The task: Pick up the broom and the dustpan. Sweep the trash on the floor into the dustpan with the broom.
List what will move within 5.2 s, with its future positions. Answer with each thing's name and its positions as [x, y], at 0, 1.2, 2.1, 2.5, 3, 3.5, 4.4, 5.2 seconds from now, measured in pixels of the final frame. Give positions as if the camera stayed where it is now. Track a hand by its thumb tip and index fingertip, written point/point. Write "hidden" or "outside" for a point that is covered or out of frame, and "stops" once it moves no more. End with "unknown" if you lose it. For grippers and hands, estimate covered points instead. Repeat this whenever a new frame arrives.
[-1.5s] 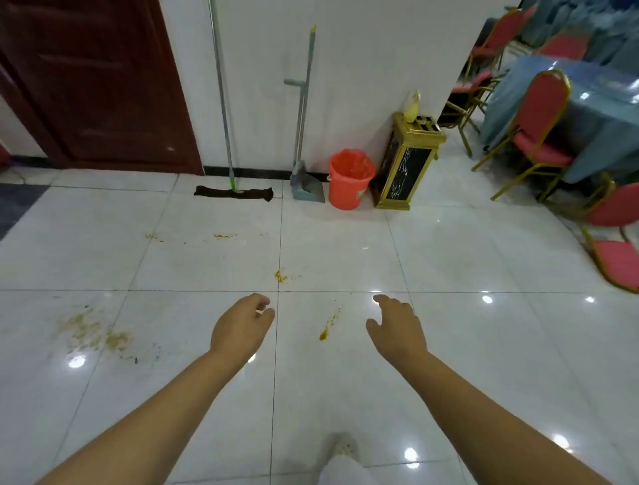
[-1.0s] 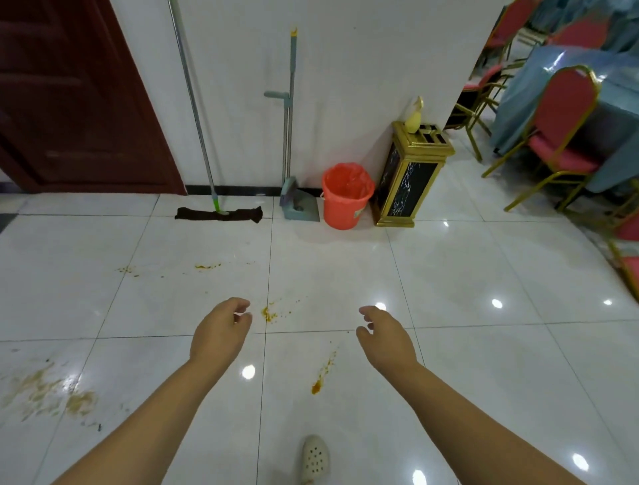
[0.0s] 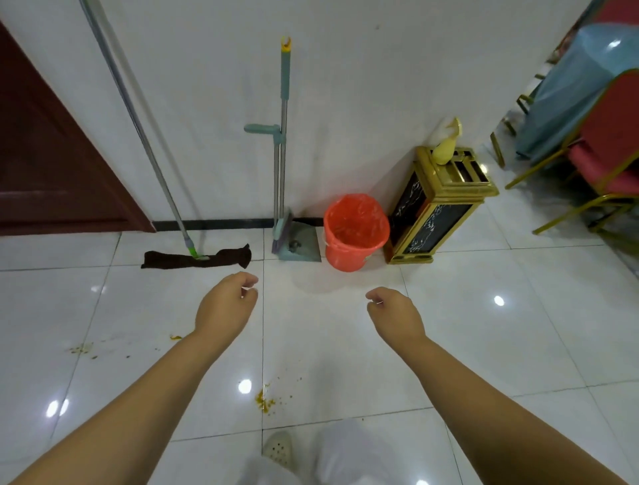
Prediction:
green broom with yellow-tipped handle: [283, 165] [283, 165] [284, 163] [283, 178] [274, 203] [242, 302] outside outside
green long-handled dustpan: [298, 240] [298, 240] [287, 150] [295, 160] [310, 175] [287, 294] outside outside
left hand: [250, 286]/[252, 274] [290, 134]/[288, 131] [263, 128]/[262, 120] [269, 148]/[264, 148] [301, 178]/[299, 188] [293, 264]/[305, 271] outside outside
right hand: [374, 302]/[368, 292] [353, 129]/[347, 133] [280, 96]/[276, 104] [276, 110]/[278, 103] [282, 151]/[289, 139] [301, 248]/[304, 237] outside outside

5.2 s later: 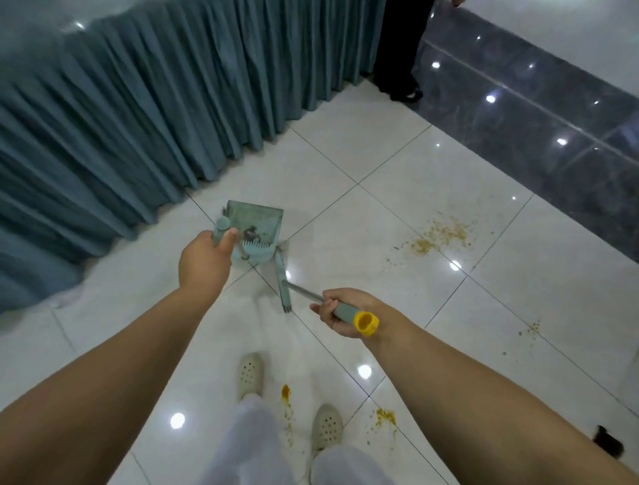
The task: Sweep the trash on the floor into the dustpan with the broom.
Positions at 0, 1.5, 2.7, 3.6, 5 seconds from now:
green broom with yellow-tipped handle: [308, 293] [333, 258] [484, 283] [406, 170] [401, 116]
green long-handled dustpan: [251, 232] [321, 151] [438, 156] [408, 89] [417, 49]
left hand: [229, 225]/[224, 249] [309, 148]/[296, 166] [434, 148]/[416, 164] [397, 83]/[386, 100] [405, 41]/[395, 54]
right hand: [322, 300]/[318, 303] [347, 278]/[343, 276] [502, 309]/[504, 311] [414, 188]/[415, 183] [408, 124]/[407, 121]

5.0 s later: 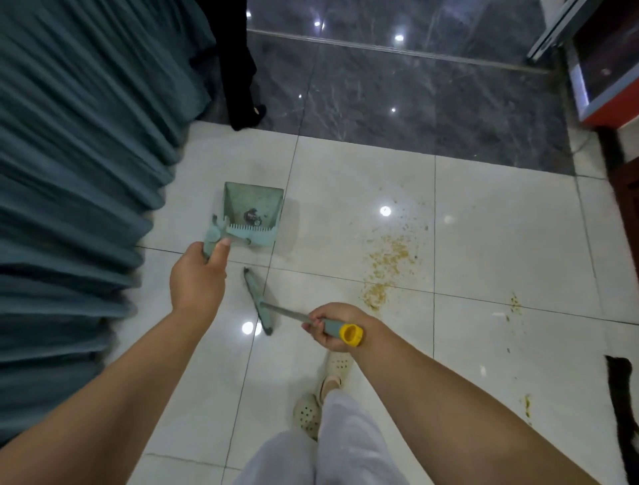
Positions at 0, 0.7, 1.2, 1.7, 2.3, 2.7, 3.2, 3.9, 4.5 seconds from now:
green broom with yellow-tipped handle: [293, 315] [421, 248] [301, 173] [349, 153] [400, 164] [376, 98] [430, 99] [474, 115] [409, 19]
green long-handled dustpan: [250, 215] [309, 142] [275, 67] [270, 47] [347, 38] [373, 11] [398, 2] outside outside
pile of yellow crumbs: [385, 268] [407, 232] [375, 179] [375, 179] [387, 206] [394, 218] [394, 218] [432, 147] [465, 24]
left hand: [223, 236]/[222, 260] [286, 153]/[280, 178] [254, 77]/[250, 104] [258, 51]/[252, 74] [323, 42]/[312, 65] [350, 16]/[339, 36] [383, 10]/[371, 27] outside/[426, 10] outside
right hand: [311, 320]/[308, 324] [448, 255]/[444, 256] [316, 185]/[313, 184] [368, 160]/[364, 161] [420, 178]/[417, 175] [385, 110]/[383, 106] [443, 107]/[438, 106] [486, 127]/[481, 122] [412, 30]/[411, 23]

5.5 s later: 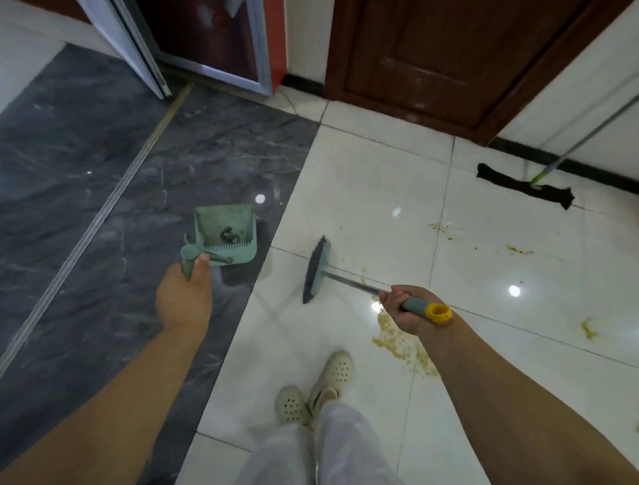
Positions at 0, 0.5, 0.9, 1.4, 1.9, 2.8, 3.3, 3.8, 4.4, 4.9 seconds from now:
green broom with yellow-tipped handle: [361, 287] [460, 299] [417, 268] [288, 182] [274, 138] [437, 216] [432, 172] [483, 206] [532, 285] [493, 243]
green long-handled dustpan: [225, 235] [334, 184] [347, 151] [256, 65] [216, 44] [376, 101] [415, 88] [441, 102] [518, 146] [546, 142]
pile of yellow crumbs: [403, 346] [429, 336] [406, 314] [406, 314] [406, 314] [406, 314] [406, 314] [406, 314] [412, 325] [414, 331]
left hand: [198, 253]/[199, 279] [312, 196]/[299, 217] [322, 158]/[312, 182] [227, 71]/[221, 100] [203, 41]/[196, 68] [356, 84]/[344, 105] [396, 80]/[377, 100] [436, 96]/[418, 111] [502, 128]/[478, 145] [535, 130]/[509, 142]
right hand: [391, 289]/[384, 291] [486, 306]/[477, 308] [440, 283]/[435, 280] [299, 191]/[295, 191] [288, 146]/[283, 144] [453, 230]/[447, 226] [443, 186]/[439, 185] [503, 217]/[491, 215] [557, 314]/[563, 308] [508, 270]/[501, 262]

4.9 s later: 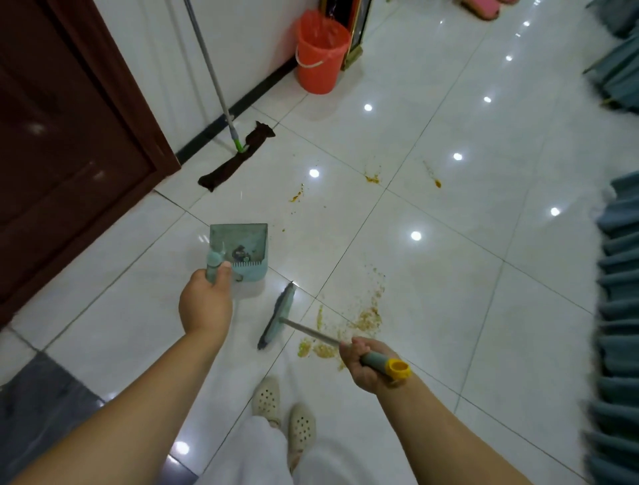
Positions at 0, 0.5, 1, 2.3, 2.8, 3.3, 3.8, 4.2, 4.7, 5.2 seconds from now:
green broom with yellow-tipped handle: [321, 337] [359, 306] [371, 239] [421, 294] [422, 353] [446, 334] [446, 378] [478, 358] [518, 296] [554, 338]
green long-handled dustpan: [238, 252] [251, 229] [309, 203] [375, 212] [319, 294] [320, 335] [336, 324] [380, 311] [459, 337] [512, 399]
pile of yellow crumbs: [341, 335] [341, 335] [341, 335] [352, 338] [360, 336] [375, 335] [379, 321] [379, 321] [399, 302] [364, 298]
left hand: [220, 262]/[220, 284] [237, 237]/[233, 261] [299, 220]/[297, 243] [363, 231]/[359, 255] [311, 310]/[310, 332] [303, 355]/[302, 377] [323, 342]/[321, 361] [372, 333]/[369, 354] [464, 365]/[461, 383] [522, 430]/[520, 441]
right hand: [353, 338]/[344, 345] [390, 311]/[380, 315] [389, 240]/[382, 244] [441, 292]/[440, 299] [441, 347]/[445, 355] [465, 329]/[464, 335] [473, 377]/[474, 384] [496, 355]/[500, 361] [531, 287]/[537, 293] [569, 331]/[579, 338]

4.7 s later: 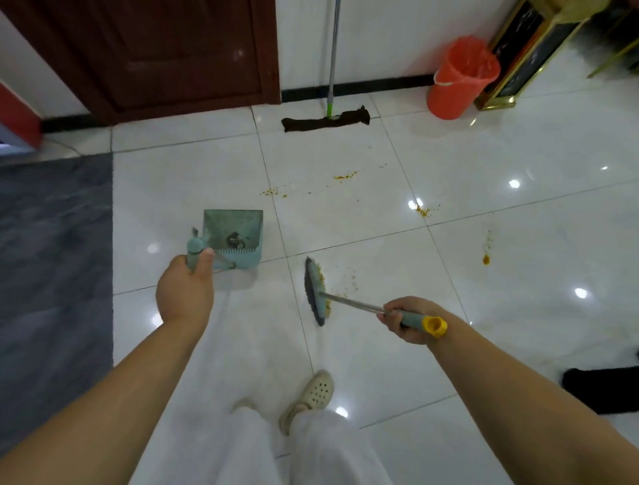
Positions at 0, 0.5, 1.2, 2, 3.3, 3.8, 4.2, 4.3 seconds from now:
green broom with yellow-tipped handle: [361, 306] [354, 364] [435, 283] [441, 182] [397, 180] [406, 218] [412, 257] [406, 274]
green long-handled dustpan: [232, 239] [210, 304] [319, 259] [381, 179] [337, 160] [348, 183] [345, 201] [339, 206]
left hand: [203, 247]/[202, 273] [185, 321]/[187, 343] [298, 263]/[296, 288] [353, 180]/[352, 203] [313, 150]/[313, 174] [326, 173]/[323, 200] [323, 185]/[316, 215] [314, 193]/[310, 224]
right hand: [383, 311]/[380, 317] [378, 375]/[376, 384] [453, 291]/[452, 295] [444, 188]/[440, 192] [399, 190]/[399, 193] [420, 234]/[420, 235] [430, 274]/[430, 276] [424, 290]/[424, 292]

